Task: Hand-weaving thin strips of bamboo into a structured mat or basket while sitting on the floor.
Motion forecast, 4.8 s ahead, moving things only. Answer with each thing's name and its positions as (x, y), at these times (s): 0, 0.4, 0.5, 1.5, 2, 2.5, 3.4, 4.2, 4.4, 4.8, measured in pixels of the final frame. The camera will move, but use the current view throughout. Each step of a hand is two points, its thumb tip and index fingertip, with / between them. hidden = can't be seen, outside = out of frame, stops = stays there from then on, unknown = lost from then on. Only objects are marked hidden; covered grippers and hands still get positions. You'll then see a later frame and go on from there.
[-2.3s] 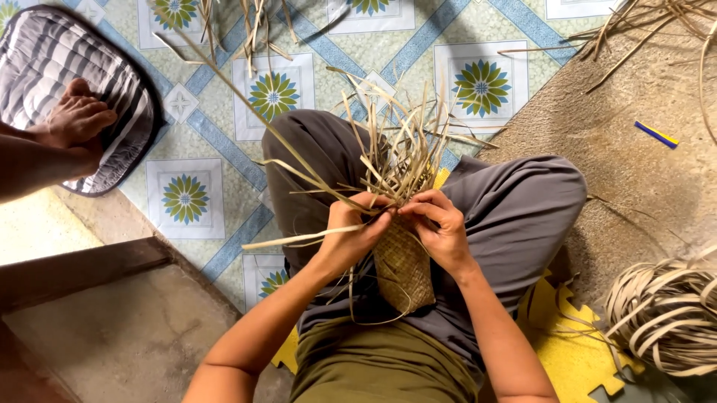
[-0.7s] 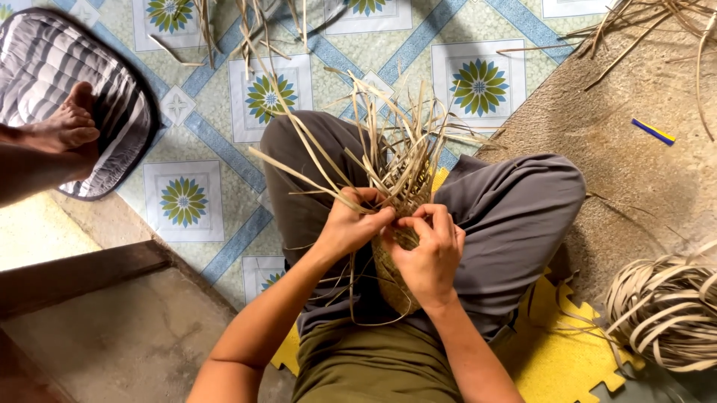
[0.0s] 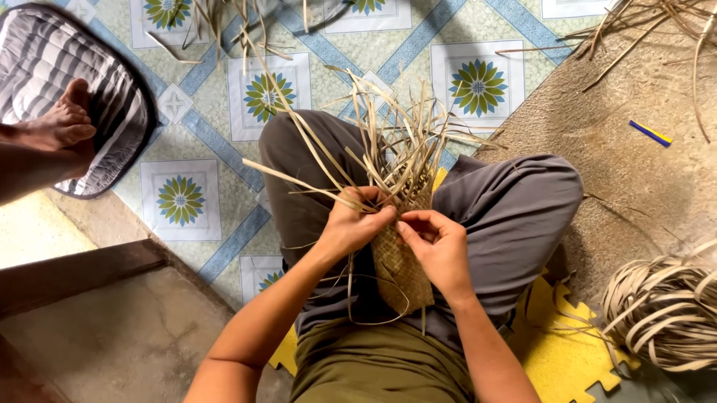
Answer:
left hand: (393, 212)/(391, 217) (391, 213)/(392, 216) (391, 213)/(392, 218) (389, 215)/(388, 215) (387, 216)/(388, 205) (389, 212)/(387, 214) (398, 222)/(394, 218) (391, 223)/(383, 205) (215, 174)/(190, 169) (398, 247)/(379, 200)
right hand: (400, 228)/(402, 218) (402, 225)/(404, 220) (402, 221)/(403, 219) (399, 214)/(401, 204) (399, 221)/(399, 220) (386, 231)/(385, 228) (421, 232)/(419, 214) (410, 224)/(422, 221) (414, 228)/(424, 219) (412, 233)/(419, 221)

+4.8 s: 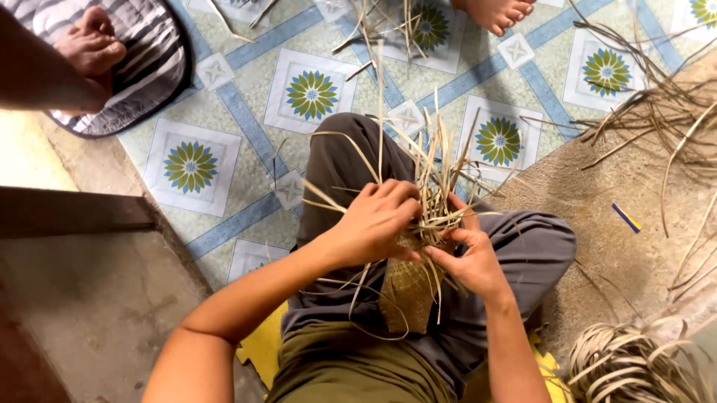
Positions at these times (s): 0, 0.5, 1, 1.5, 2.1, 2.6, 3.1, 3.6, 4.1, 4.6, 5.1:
left hand: (414, 262)/(409, 215) (418, 245)/(437, 196) (417, 242)/(431, 196) (414, 238)/(424, 207) (414, 238)/(429, 204) (417, 241)/(432, 210) (421, 242)/(435, 214) (422, 242)/(437, 214) (422, 242)/(436, 209) (419, 239)/(427, 209) (415, 239)/(427, 204)
right hand: (423, 253)/(430, 244) (417, 251)/(430, 198) (412, 248)/(421, 236) (429, 242)/(437, 241) (423, 242)/(429, 235) (438, 242)/(444, 243) (439, 240)/(438, 246) (425, 244)/(435, 238) (425, 235)/(429, 228) (471, 233)/(479, 232) (433, 254)/(436, 246)

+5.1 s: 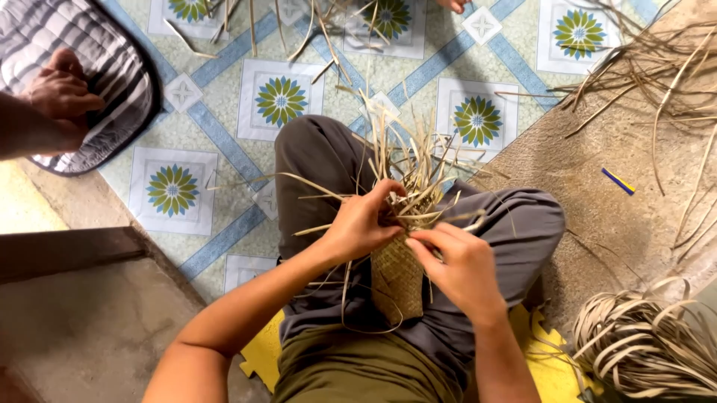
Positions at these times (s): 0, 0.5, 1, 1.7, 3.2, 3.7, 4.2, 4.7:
left hand: (397, 232)/(402, 195) (391, 231)/(399, 164) (393, 235)/(400, 191) (389, 232)/(387, 208) (386, 239)/(396, 206) (385, 227)/(387, 202) (383, 227)/(391, 200) (385, 231)/(394, 201)
right hand: (414, 244)/(416, 236) (496, 125)/(509, 21) (440, 233)/(440, 226) (398, 237)/(403, 233) (393, 236)/(396, 234) (391, 236)/(390, 227) (389, 226)/(389, 228) (391, 223)/(389, 222)

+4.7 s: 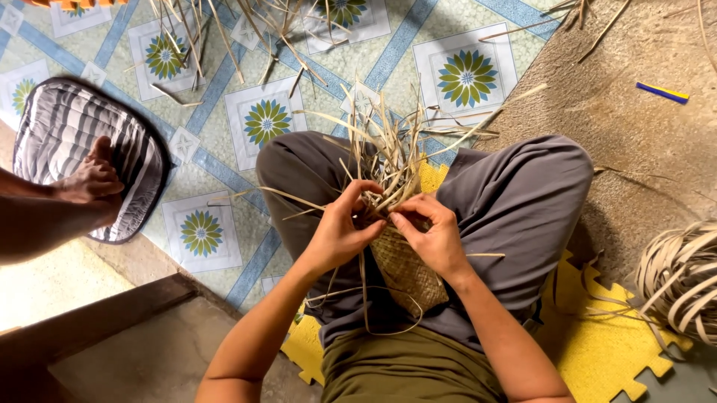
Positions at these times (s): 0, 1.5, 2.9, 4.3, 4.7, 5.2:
left hand: (385, 225)/(385, 192) (386, 230)/(387, 200) (386, 230)/(383, 199) (386, 226)/(380, 225) stops
right hand: (393, 214)/(392, 213) (390, 245)/(387, 244) (431, 232)/(443, 230) (396, 228)/(397, 224) (387, 246)/(395, 254) (426, 258)/(397, 249)

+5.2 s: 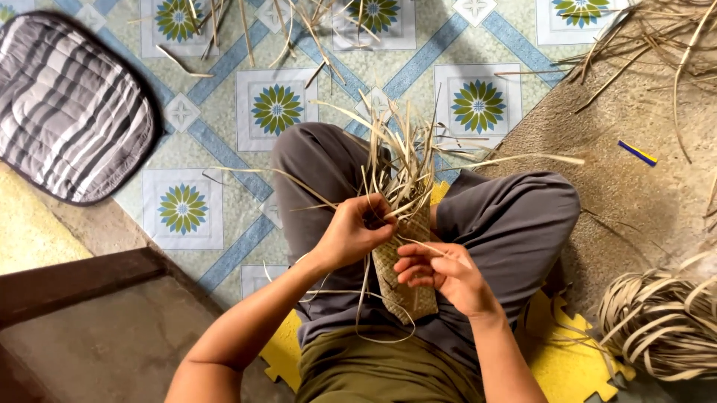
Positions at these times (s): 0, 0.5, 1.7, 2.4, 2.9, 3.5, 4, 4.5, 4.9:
left hand: (394, 230)/(392, 225) (404, 236)/(401, 228) (402, 231)/(402, 217) (400, 232)/(392, 212) (401, 233)/(395, 212) (394, 229)/(386, 207) stops
right hand: (434, 261)/(403, 251) (416, 243)/(410, 248) (410, 240)/(413, 239) (417, 234)/(416, 233) (411, 230)/(414, 227) (400, 240)/(401, 241) (401, 239)/(400, 240) (406, 240)/(415, 236) (410, 236)/(411, 224)

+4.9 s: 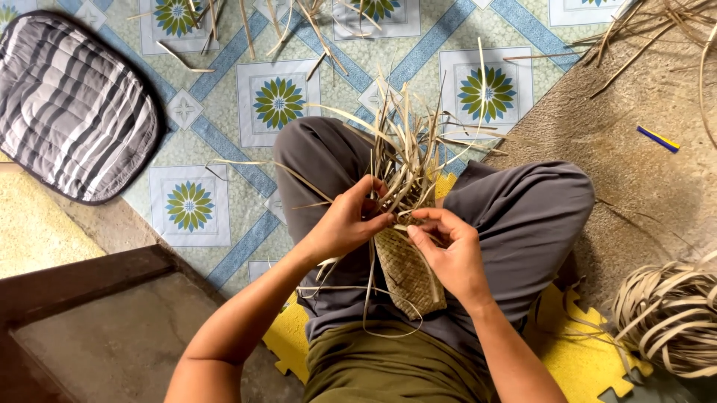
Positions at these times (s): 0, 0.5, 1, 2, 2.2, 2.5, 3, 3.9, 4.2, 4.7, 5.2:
left hand: (391, 218)/(386, 198) (391, 218)/(385, 198) (388, 218)/(384, 198) (390, 215)/(386, 195) (391, 215)/(388, 195) (390, 213)/(388, 196) (394, 217)/(386, 198) (390, 217)/(386, 195) (388, 223)/(390, 196) (387, 221)/(388, 192) (361, 196)/(355, 165)
right hand: (408, 229)/(408, 217) (408, 218)/(407, 218) (431, 239)/(432, 238) (409, 231)/(402, 233) (410, 230)/(404, 231) (415, 224)/(408, 226) (408, 215)/(406, 213) (432, 233)/(425, 230) (416, 218)/(402, 213) (403, 226)/(396, 217) (402, 225)/(398, 221)

